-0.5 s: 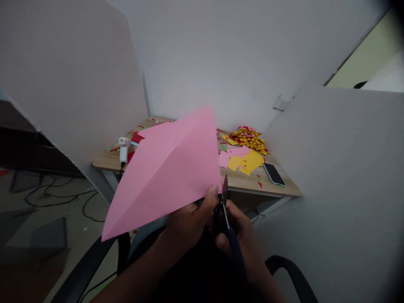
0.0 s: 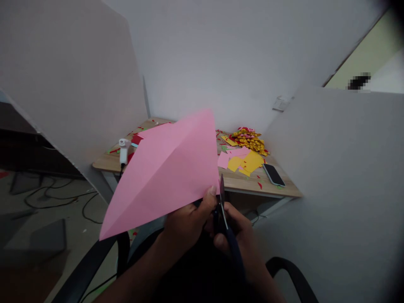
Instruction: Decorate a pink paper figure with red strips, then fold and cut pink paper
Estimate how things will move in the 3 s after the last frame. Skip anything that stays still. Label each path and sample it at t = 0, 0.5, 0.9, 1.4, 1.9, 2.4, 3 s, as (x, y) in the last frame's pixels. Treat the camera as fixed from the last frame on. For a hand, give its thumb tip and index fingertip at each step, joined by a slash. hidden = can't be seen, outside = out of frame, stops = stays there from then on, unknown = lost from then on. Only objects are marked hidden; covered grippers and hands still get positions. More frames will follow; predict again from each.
creased pink paper square: (172, 173) (173, 172) (172, 172) (173, 172) (176, 171) (180, 165) (193, 172)
dark blue scissors: (225, 218) (223, 217) (222, 217) (222, 217) (221, 215) (218, 214) (224, 203)
left hand: (212, 188)/(214, 209) (210, 187)/(214, 205) (210, 188)/(215, 205) (210, 187)/(213, 206) (212, 185)/(214, 205) (208, 181)/(209, 200) (214, 189)/(208, 213)
right hand: (210, 241)/(207, 214) (207, 240)/(208, 221) (207, 239)/(207, 223) (205, 236)/(205, 218) (200, 232)/(204, 216) (205, 231)/(206, 217) (209, 211)/(210, 201)

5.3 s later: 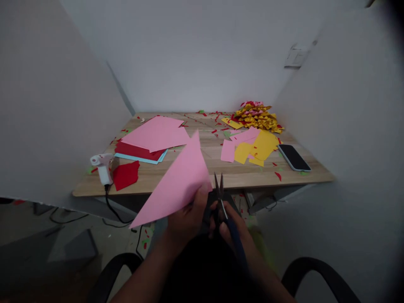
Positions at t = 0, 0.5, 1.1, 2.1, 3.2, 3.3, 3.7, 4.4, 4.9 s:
creased pink paper square: (180, 183) (186, 184) (191, 172) (190, 180) (197, 176) (197, 176) (191, 168) (188, 167) (187, 173)
dark blue scissors: (223, 210) (215, 205) (217, 198) (216, 166) (218, 164) (218, 163) (221, 165) (232, 163) (218, 149)
left hand: (208, 186)/(205, 202) (206, 196)/(206, 213) (206, 179)/(203, 196) (202, 183)/(199, 189) unknown
right hand: (220, 225)/(213, 216) (208, 211)/(209, 212) (211, 203)/(209, 202) (211, 166)/(206, 168) (214, 164)/(208, 168) (213, 164)/(208, 166) (216, 170)/(215, 168) (228, 170)/(233, 159) (215, 155)/(218, 143)

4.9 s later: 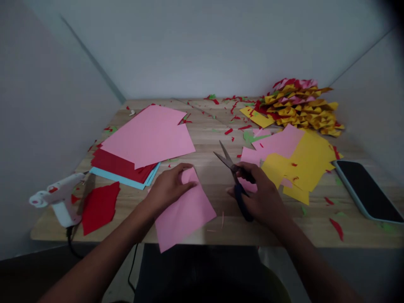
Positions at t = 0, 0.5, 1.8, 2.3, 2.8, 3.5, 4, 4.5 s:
creased pink paper square: (185, 209) (205, 146) (198, 166) (197, 165) (199, 184) (238, 243) (228, 242) (228, 240)
dark blue scissors: (235, 179) (240, 139) (236, 152) (223, 161) (245, 144) (283, 286) (272, 291) (269, 285)
left hand: (196, 180)/(190, 163) (193, 125)/(188, 132) (194, 143)/(191, 148) (195, 146)/(195, 148) (202, 159)/(195, 168) (243, 208)/(254, 192) (243, 216)/(256, 201) (246, 216)/(254, 201)
right hand: (229, 188)/(236, 166) (224, 143)/(232, 138) (224, 165)/(222, 148) (228, 172)/(217, 149) (233, 153)/(235, 140) outside/(268, 270) outside/(260, 275) (260, 301)/(259, 275)

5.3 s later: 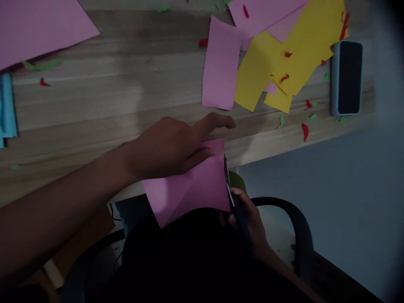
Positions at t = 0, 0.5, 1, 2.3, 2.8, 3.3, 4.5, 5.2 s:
creased pink paper square: (188, 180) (188, 180) (184, 188) (177, 202) (174, 201) (172, 203) (179, 182) (176, 182)
dark blue scissors: (231, 198) (229, 198) (231, 199) (224, 193) (223, 191) (223, 189) (226, 193) (225, 191)
left hand: (212, 149)/(227, 126) (212, 150)/(226, 127) (209, 148)/(225, 132) (211, 152)/(227, 132) (210, 154)/(226, 134) (210, 154)/(227, 136) (195, 123)/(214, 110) (196, 127)/(214, 114)
right hand: (226, 213)/(225, 194) (222, 212)/(221, 194) (222, 214)/(223, 193) (213, 205)/(218, 188) (212, 204)/(214, 182) (211, 204)/(215, 183) (216, 206)/(217, 184) (216, 206)/(216, 185)

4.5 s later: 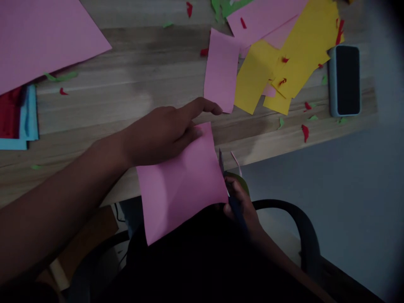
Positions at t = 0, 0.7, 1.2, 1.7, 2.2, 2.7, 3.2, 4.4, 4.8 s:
creased pink paper square: (182, 181) (179, 182) (179, 181) (178, 181) (178, 181) (175, 184) (177, 189) (177, 191) (173, 200)
left hand: (197, 125)/(215, 113) (198, 129)/(215, 117) (200, 132)/(216, 118) (200, 132)/(215, 118) (199, 131)/(216, 118) (199, 135)/(215, 120) (199, 140)/(217, 124) (197, 137)/(217, 120) (200, 145)/(221, 129)

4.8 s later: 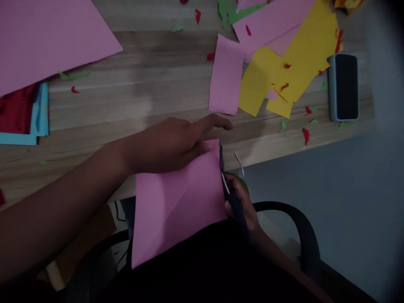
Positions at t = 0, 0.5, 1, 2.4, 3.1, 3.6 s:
left hand: (205, 144)/(226, 130) (206, 143)/(226, 128) (206, 145)/(227, 129) (199, 139)/(222, 123) (202, 148)/(230, 130) (200, 148)/(227, 132)

